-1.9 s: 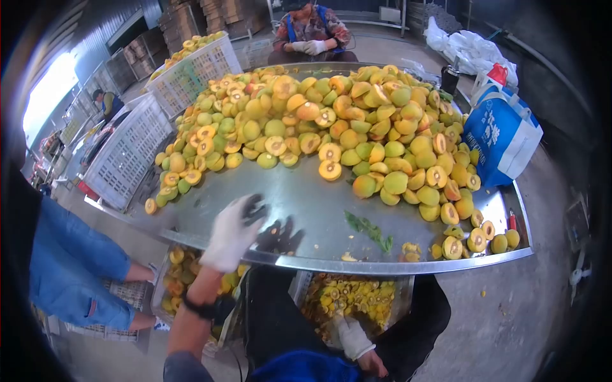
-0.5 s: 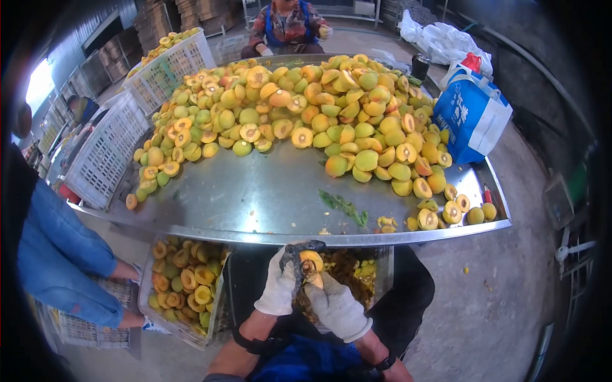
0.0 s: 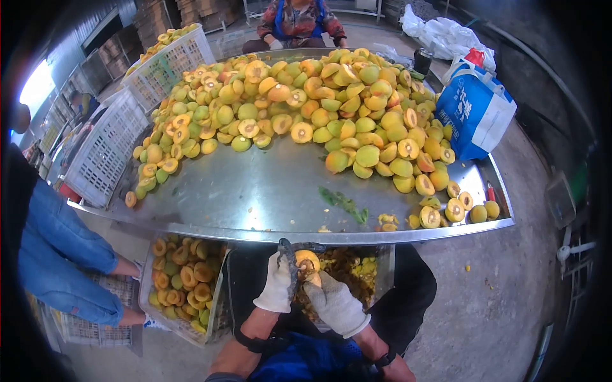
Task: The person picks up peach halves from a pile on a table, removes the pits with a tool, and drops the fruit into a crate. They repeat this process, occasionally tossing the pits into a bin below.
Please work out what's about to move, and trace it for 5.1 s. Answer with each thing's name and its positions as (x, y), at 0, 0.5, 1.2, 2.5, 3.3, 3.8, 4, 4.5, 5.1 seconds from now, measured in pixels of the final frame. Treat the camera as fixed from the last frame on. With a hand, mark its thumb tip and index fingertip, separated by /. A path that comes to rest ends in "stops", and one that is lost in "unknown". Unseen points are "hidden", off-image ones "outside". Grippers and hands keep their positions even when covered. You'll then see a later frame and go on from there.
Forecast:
metal pitting tool: (308, 270) (310, 279) (309, 287) (328, 278) (337, 263) (317, 267) (317, 267) (316, 271) (314, 277)
yellow peach half: (306, 262) (311, 267) (313, 278) hidden hidden hidden hidden hidden hidden
orange-green peach half: (336, 161) (336, 161) (336, 161) (336, 161) (309, 232) (312, 261) (313, 261) (315, 262) (317, 268)
left hand: (287, 251)/(302, 250) (293, 260)/(302, 248) (316, 271)/(322, 267) (198, 236)/(193, 218) (295, 214)/(315, 211) (299, 258)/(310, 246) (300, 252)/(314, 246) (309, 254)/(315, 247) (314, 260)/(324, 256)
right hand: (310, 288)/(314, 283) (310, 290)/(299, 294) (310, 296)/(303, 312) (329, 290)/(324, 297) (336, 278)/(337, 276) (315, 284)/(320, 278) (317, 284)/(321, 278) (313, 288)/(315, 278) (310, 293)/(304, 302)

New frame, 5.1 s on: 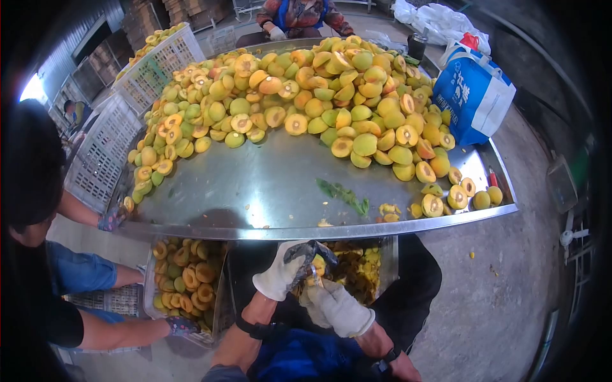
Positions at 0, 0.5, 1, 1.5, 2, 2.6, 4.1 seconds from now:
metal pitting tool: (315, 274) (317, 276) (318, 285) (333, 286) (327, 279) (336, 272) (337, 274)
orange-green peach half: (318, 265) (322, 267) (322, 277) (309, 270) (201, 281) hidden hidden
small yellow-green peach half: (361, 159) (361, 159) (361, 159) (361, 159) (361, 159) (361, 159) (307, 268)
left hand: (314, 257)/(324, 252) (317, 258)/(327, 252) (315, 266)/(330, 267) (290, 252)/(311, 248) (183, 275)/(189, 272) (271, 213)/(274, 192) (285, 264)/(291, 254)
right hand: (312, 291)/(306, 301) (315, 295)/(310, 307) (316, 300)/(310, 314) (329, 295)/(323, 312) (327, 283)/(321, 299) (335, 281)/(332, 292) (324, 292)/(324, 282)

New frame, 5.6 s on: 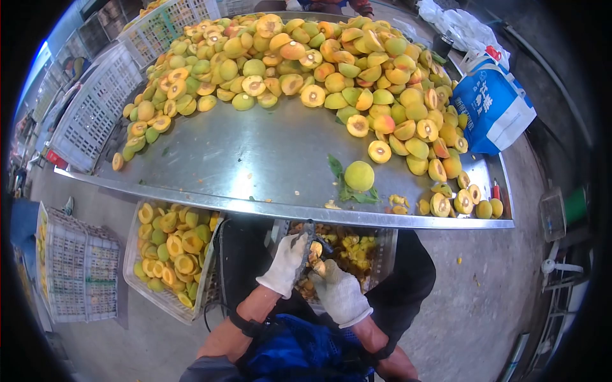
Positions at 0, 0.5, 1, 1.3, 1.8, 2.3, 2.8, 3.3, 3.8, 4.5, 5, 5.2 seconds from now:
metal pitting tool: (317, 264) (315, 269) (312, 276) (331, 260) (340, 265) (357, 265) (341, 251) (329, 252) (330, 260) (338, 270) (333, 270) (333, 272)
small yellow-green peach half: (315, 252) (312, 253) (319, 263) (287, 246) hidden hidden hidden hidden hidden hidden hidden hidden
large green-skinned peach half: (360, 176) (360, 176) (360, 176) (360, 176) (360, 176) (365, 173) (319, 237) (322, 238) (326, 244) (298, 240) hidden hidden
left hand: (311, 237)/(317, 243) (297, 245)/(301, 235) (306, 228)/(333, 244) (269, 232)/(282, 229) (245, 231)/(242, 216) (372, 186)/(381, 160) (308, 215)/(336, 215) (313, 228)/(325, 227) (334, 237)/(339, 231) (274, 214)/(307, 222) (135, 225)/(141, 227) (129, 204)/(126, 199)
right hand: (315, 279)/(320, 271) (307, 281)/(309, 271) (314, 288)/(309, 301) (331, 278)/(324, 283) (341, 279)/(336, 283) (355, 279)/(347, 281) (339, 268)/(346, 259) (329, 272)/(334, 264) (325, 276)/(324, 269) (340, 287)/(334, 301) (332, 276)/(327, 286) (328, 287)/(330, 283)

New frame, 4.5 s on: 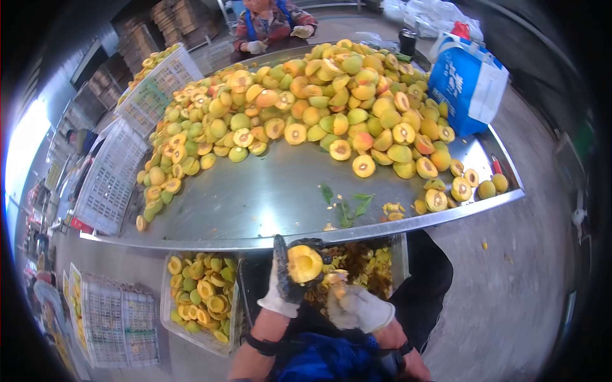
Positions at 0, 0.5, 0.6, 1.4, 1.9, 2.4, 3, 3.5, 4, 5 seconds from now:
metal pitting tool: (335, 282) (345, 285) (350, 288) (342, 286) (334, 284) (319, 274) (318, 271) (325, 275) (321, 283) (315, 290)
orange-yellow peach half: hidden hidden hidden hidden (272, 258) (307, 266) (307, 260) (309, 258) (303, 265) (322, 279)
left hand: (273, 245)/(303, 247) (166, 274)/(172, 276) (157, 257)/(154, 254) unknown
right hand: (338, 297)/(337, 310) (345, 291)/(343, 301) (348, 303)/(350, 299) unknown

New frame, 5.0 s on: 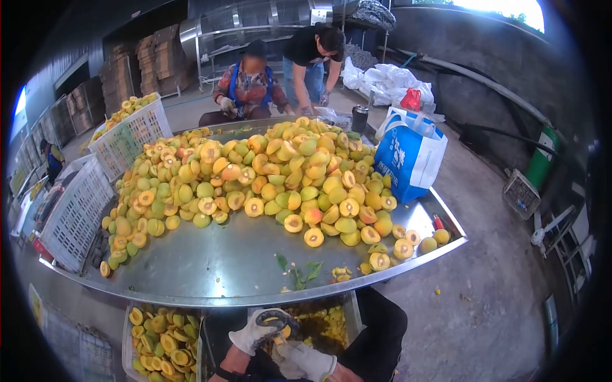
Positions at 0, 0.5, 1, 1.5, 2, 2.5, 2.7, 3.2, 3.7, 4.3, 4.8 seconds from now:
metal pitting tool: (278, 339) (286, 332) (285, 334) (282, 336) (301, 334) hidden hidden hidden hidden hidden hidden
orange-yellow peach half: (283, 330) (288, 322) (289, 326) (281, 319) (245, 324) (140, 345) hidden hidden hidden hidden hidden
left hand: (281, 329)/(288, 318) (287, 318)/(289, 309) (283, 319)/(292, 311) (252, 302)/(277, 303) (220, 314)/(238, 312) (143, 340)/(137, 339) (145, 324)/(136, 326) (170, 289)/(157, 283) (158, 308)/(149, 300) (193, 310)/(192, 299) (186, 377)/(181, 363)
right hand: (278, 347)/(275, 354) (285, 346)/(278, 352) (285, 345)/(282, 358) (288, 350)/(284, 354) (301, 343)/(300, 348) (286, 353)/(294, 358) (281, 355)/(287, 354) (282, 349)/(294, 357) (290, 353)/(293, 352) (277, 357)/(288, 355) (279, 350)/(288, 356)

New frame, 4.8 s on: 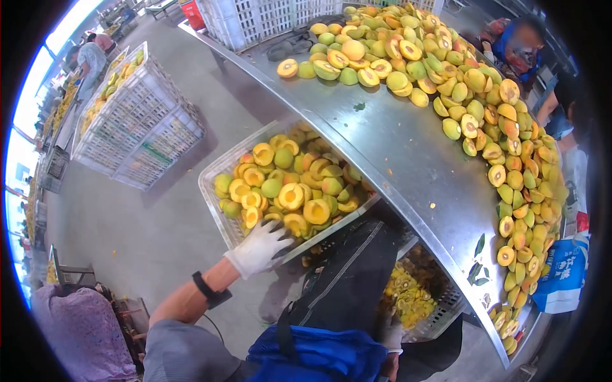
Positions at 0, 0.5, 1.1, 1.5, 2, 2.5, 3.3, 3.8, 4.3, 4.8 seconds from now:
white plastic crate of pitted peach halves: (285, 189) (286, 192) (289, 202) (279, 198) (281, 212) (277, 206) (283, 196) stops
left hand: (281, 255)/(293, 238) (229, 216)/(223, 213) (233, 243)/(235, 245) (210, 218)/(214, 222) (218, 248)/(220, 251) (214, 247)/(224, 254) (238, 219)/(227, 202) (353, 206)/(353, 190) (478, 131)/(480, 118) (470, 151)/(473, 132)
right hand: (392, 308)/(384, 312) (390, 311)/(385, 314) (382, 313)/(383, 317) (374, 309)/(378, 313) (387, 312)/(384, 318) (383, 311)/(381, 314) (396, 313)/(386, 317) (397, 314)/(389, 318) (378, 315)/(381, 307) (401, 312)/(396, 308)

